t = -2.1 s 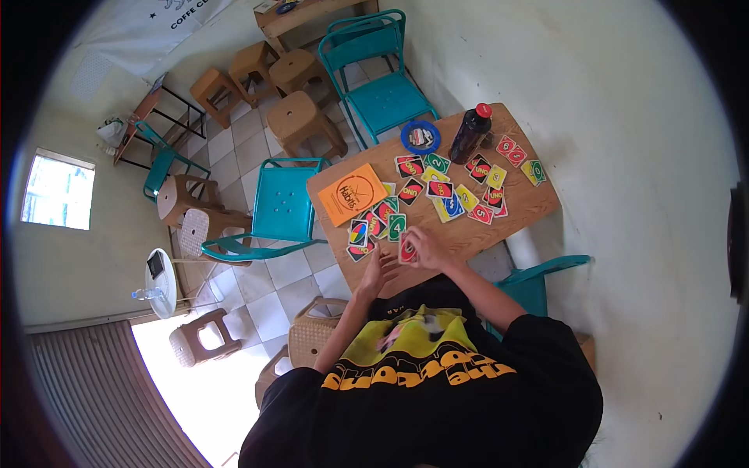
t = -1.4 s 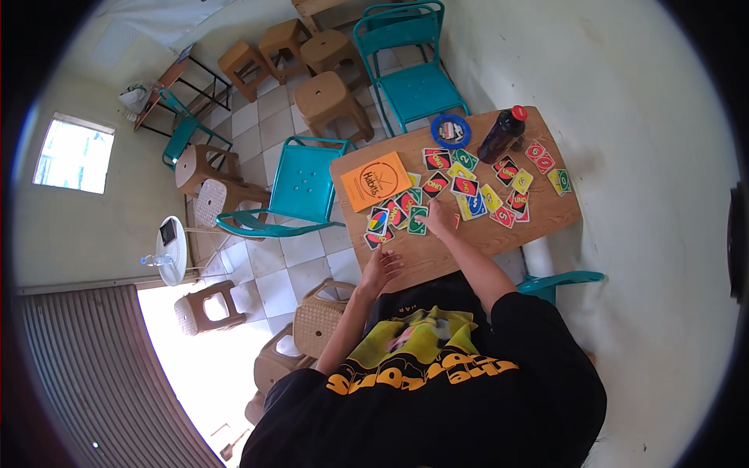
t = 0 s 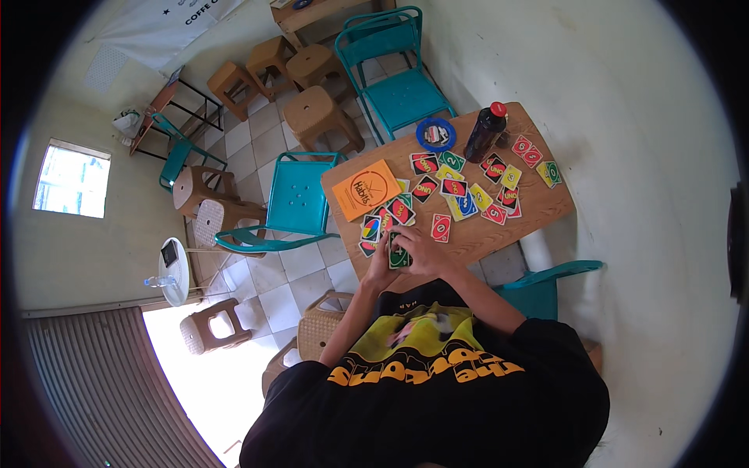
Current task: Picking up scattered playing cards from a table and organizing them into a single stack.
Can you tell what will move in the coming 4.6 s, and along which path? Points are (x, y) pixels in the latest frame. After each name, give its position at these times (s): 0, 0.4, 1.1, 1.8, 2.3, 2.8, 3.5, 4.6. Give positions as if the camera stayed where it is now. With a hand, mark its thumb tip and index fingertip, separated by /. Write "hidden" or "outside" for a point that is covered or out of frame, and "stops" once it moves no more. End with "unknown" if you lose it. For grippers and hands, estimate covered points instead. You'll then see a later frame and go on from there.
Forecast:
green 4 UNO card: (398, 252) (399, 255) (398, 258) (439, 229) (437, 228) (440, 227) (435, 230) (442, 227)
left hand: (383, 232)/(406, 234) (378, 232)/(401, 236) (380, 235)/(402, 240) (370, 248)/(386, 255) (367, 258)/(381, 264) (374, 252)/(387, 258) (389, 248)/(396, 253) (406, 234)/(413, 239)
right hand: (401, 268)/(398, 247) (402, 270)/(399, 253) (402, 275)/(400, 257) (441, 245)/(440, 227) (435, 240)/(437, 222) (437, 233)/(447, 222) (437, 245)/(433, 217) (488, 226)/(498, 212)

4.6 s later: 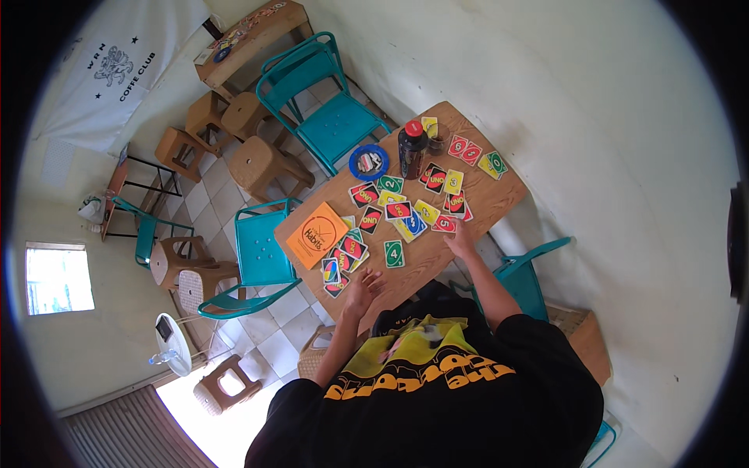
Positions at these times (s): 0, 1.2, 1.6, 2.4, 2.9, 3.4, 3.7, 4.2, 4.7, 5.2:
green 0 UNO card: (496, 163) (487, 166) (487, 181) (385, 251) (382, 256) (381, 252) (385, 243) hidden hidden hidden
yellow 4 UNO card: (488, 166) (488, 166) (488, 166) (488, 166) (478, 180) (477, 182) (475, 181) (394, 225) (387, 236) (393, 247)
left hand: (364, 269)/(372, 270) (364, 250)/(372, 253) (370, 250)/(379, 250) (371, 241)/(385, 238) (366, 249)/(386, 244) (364, 245)/(384, 240) (367, 237)/(388, 232) (375, 225)/(396, 219) (369, 235)/(389, 231) (370, 264)/(385, 266)
right hand: (444, 235)/(451, 219) (487, 178)/(488, 175) (486, 188)/(491, 187) (410, 248)/(403, 238) (473, 185)/(485, 183) (478, 183)/(484, 185) (476, 185)/(479, 186) (402, 240)/(404, 226) (396, 256)/(387, 234) (399, 261)/(392, 239)

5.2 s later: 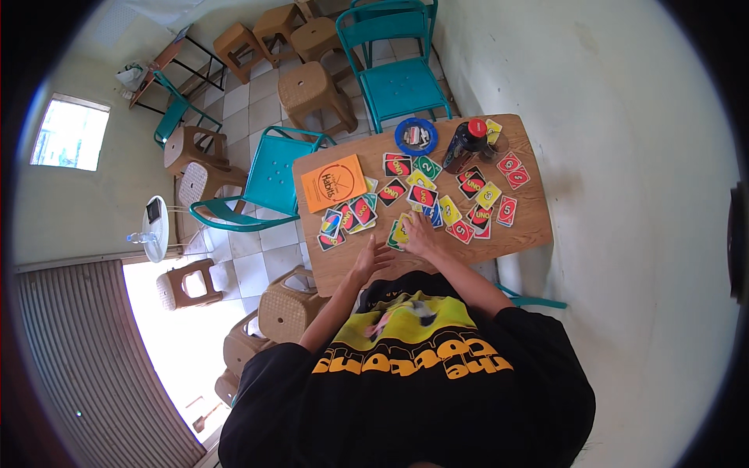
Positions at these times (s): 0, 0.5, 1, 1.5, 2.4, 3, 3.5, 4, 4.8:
yellow 4 UNO card: (401, 232) (395, 239) (393, 242) (381, 246) (387, 246) (386, 238) (395, 225) stops
red 5 UNO card: (507, 209) (507, 209) (507, 209) (507, 209) (507, 209) (507, 209) (507, 209) (505, 209) (463, 209)
left hand: (372, 234)/(386, 243) (363, 239)/(380, 246) (363, 237)/(378, 244) (369, 231)/(390, 235) (370, 221)/(390, 235) (364, 227)/(380, 235) (355, 240)/(366, 244) (371, 234)/(382, 240) (391, 223)/(407, 230)
right hand: (401, 245)/(404, 220) (398, 249)/(400, 220) (399, 250)/(399, 225) (382, 264)/(379, 226) (389, 265)/(388, 242) (390, 253)/(388, 233) (393, 238)/(397, 217) (496, 210)/(515, 211) (462, 210)/(455, 216)

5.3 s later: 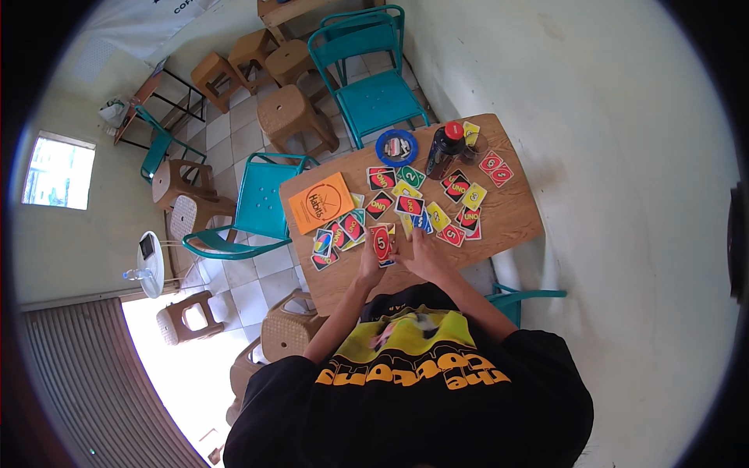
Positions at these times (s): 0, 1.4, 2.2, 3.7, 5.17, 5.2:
red 5 UNO card: (380, 243) (374, 264) (378, 236) (383, 230) stops
green 7 UNO card: (410, 205) (410, 205) (410, 205) (406, 197) (372, 255) (372, 256)
blue 5 UNO card: (421, 221) (421, 221) (421, 221) (421, 221) (387, 238) (385, 241)
left hand: (363, 227)/(393, 227) (366, 247)/(383, 254) (357, 254)/(372, 262) (355, 247)/(371, 253) (355, 241)/(381, 239) (356, 239)/(383, 236)
right hand: (395, 258)/(412, 242) (383, 279)/(380, 255) (386, 250)/(384, 227) (405, 196)/(407, 198) (397, 232)/(398, 232) (393, 237)/(393, 234)

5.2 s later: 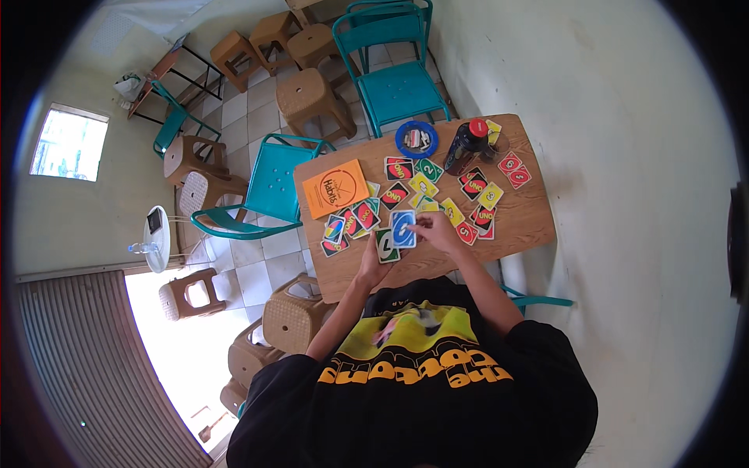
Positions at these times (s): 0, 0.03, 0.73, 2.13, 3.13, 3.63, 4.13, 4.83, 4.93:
blue 5 UNO card: (403, 229) (400, 233) (394, 242) (397, 232) (382, 235) (378, 244) (380, 245) (387, 245) (390, 238)
left hand: (369, 230)/(396, 230) (371, 227)/(398, 227) (380, 226)/(400, 229) (363, 245)/(382, 248) (369, 221)/(390, 223) (364, 219)/(386, 224) (358, 221)/(387, 226) (364, 226)/(385, 233) (356, 234)/(370, 240)
right hand: (412, 224)/(414, 224) (408, 229)/(409, 226) (398, 259)/(394, 235) (399, 245)/(402, 215) (384, 258)/(379, 213) (387, 261)/(379, 232) (390, 260)/(381, 240) (395, 260)/(388, 238) (395, 255)/(391, 234)

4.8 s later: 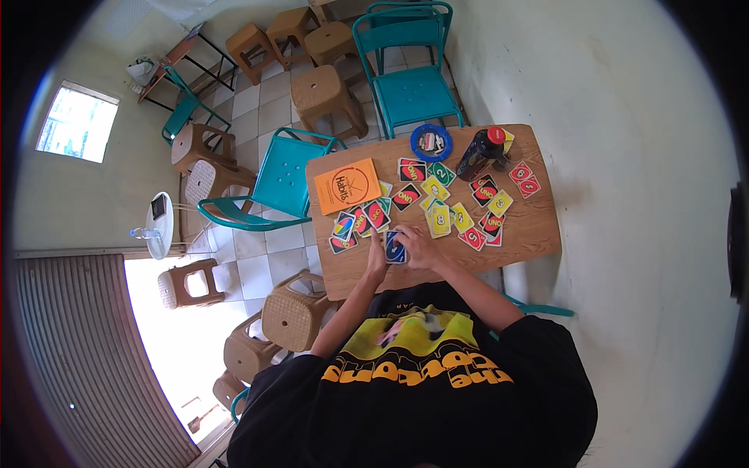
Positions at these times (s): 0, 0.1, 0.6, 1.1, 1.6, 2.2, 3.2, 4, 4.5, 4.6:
blue 5 UNO card: (394, 247) (397, 240) (410, 228) stops
yellow number UNO card: (440, 220) (440, 220) (440, 220) (437, 219) (431, 222) (388, 250) (397, 256) hidden hidden hidden
blue 7 UNO card: hidden hidden hidden hidden (443, 213) (439, 218) (400, 237) (403, 248) (403, 251) (406, 243)
left hand: (371, 228)/(391, 235) (363, 234)/(375, 242) (358, 245)/(374, 250) (363, 241)/(381, 249) (378, 239)/(391, 245) (379, 240)/(395, 241) (385, 226)/(414, 227) (388, 231)/(408, 236) (388, 239)/(407, 246) (385, 242)/(399, 251)
right hand: (400, 262)/(395, 240) (400, 257)/(398, 236) (421, 227)/(431, 215) (438, 226)/(448, 221) (433, 226)/(436, 226) (436, 222)/(449, 219) (407, 248)/(413, 238) (402, 267)/(403, 246) (402, 271)/(402, 251) (405, 257)/(405, 241)

